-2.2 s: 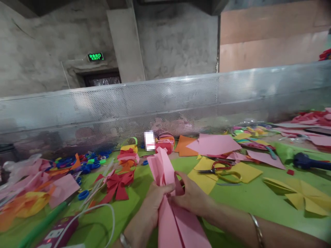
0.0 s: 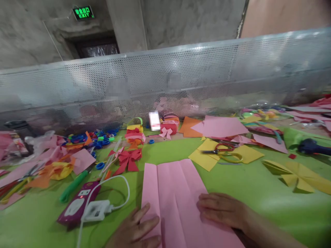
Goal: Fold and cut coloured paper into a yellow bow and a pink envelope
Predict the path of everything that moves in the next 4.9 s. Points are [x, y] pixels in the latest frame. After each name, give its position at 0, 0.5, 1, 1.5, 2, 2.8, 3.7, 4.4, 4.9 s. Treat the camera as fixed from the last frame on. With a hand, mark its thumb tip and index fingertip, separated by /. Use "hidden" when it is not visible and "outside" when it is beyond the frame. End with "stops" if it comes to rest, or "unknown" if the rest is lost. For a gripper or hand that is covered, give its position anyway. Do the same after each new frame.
creased pink paper sheet: [176, 205] [178, 194] [180, 197] [178, 196] [179, 194] [189, 191] [189, 190] [178, 194] [181, 192]
left hand: [147, 245]/[160, 239] [151, 206]/[145, 229] [148, 200]/[152, 196] [151, 198]/[147, 183] [152, 200]/[158, 192] [188, 197]/[186, 179] [185, 195]/[185, 177] [157, 214]/[163, 191] [178, 196]/[179, 180]
right hand: [216, 223]/[198, 219] [210, 193]/[215, 206] [208, 188]/[213, 199] [209, 190]/[214, 200] unknown

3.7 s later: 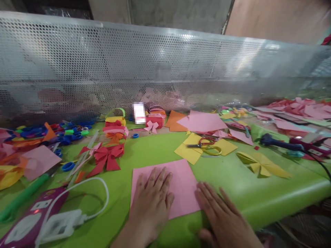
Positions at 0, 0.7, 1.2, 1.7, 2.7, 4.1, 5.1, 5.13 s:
creased pink paper sheet: [175, 187] [165, 189] [168, 186] [163, 186] [164, 194] [162, 191] stops
left hand: [171, 193]/[171, 174] [141, 218]/[147, 191] [163, 196]/[165, 178] [147, 200]/[149, 180] [147, 239]/[154, 233] [150, 220]/[146, 229] [150, 220]/[147, 224] [150, 220]/[148, 224]
right hand: [196, 223]/[194, 193] outside/[173, 206] [179, 243]/[174, 207] [175, 216]/[169, 183] [196, 222]/[188, 220] [187, 206]/[187, 216] [201, 207]/[192, 210] [202, 207]/[193, 209]

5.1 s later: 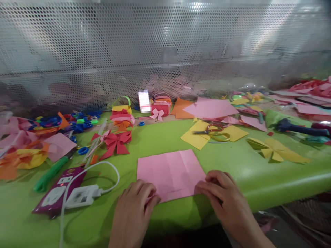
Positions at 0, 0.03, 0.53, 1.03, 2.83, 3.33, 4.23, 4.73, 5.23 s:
right hand: [205, 185]/[196, 188] [206, 186]/[197, 187] [179, 202]/[169, 195] [235, 202]/[214, 188] unknown

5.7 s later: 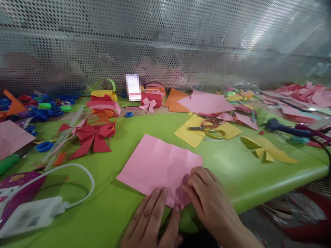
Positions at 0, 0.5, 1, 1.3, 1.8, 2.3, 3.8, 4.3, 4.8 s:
creased pink paper sheet: [162, 169] [161, 168] [164, 167] [179, 186] [169, 188] [170, 190] [185, 202] [184, 200] [178, 191]
left hand: [176, 229]/[178, 209] [186, 234]/[183, 203] [180, 231]/[182, 202] [170, 235]/[163, 216] [142, 199]/[164, 184] [162, 171]/[163, 162] [162, 175]/[164, 160] [163, 172]/[166, 160] [160, 172]/[165, 163]
right hand: [187, 183]/[189, 192] [189, 185]/[191, 190] [208, 177]/[213, 183] [207, 193]/[198, 183] [204, 181]/[195, 178] [174, 146]/[175, 147] [177, 158]/[176, 166] [180, 157]/[176, 166] [176, 159]/[171, 160]

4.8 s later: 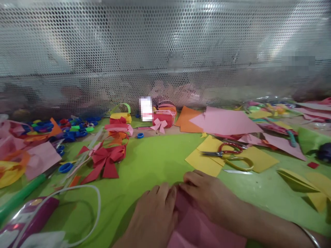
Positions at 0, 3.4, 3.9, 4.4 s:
creased pink paper sheet: [195, 231] [170, 204] [177, 201] [177, 191]
right hand: [190, 194]/[184, 194] [194, 167]/[185, 163] [196, 168]/[187, 148] [194, 162]/[186, 162]

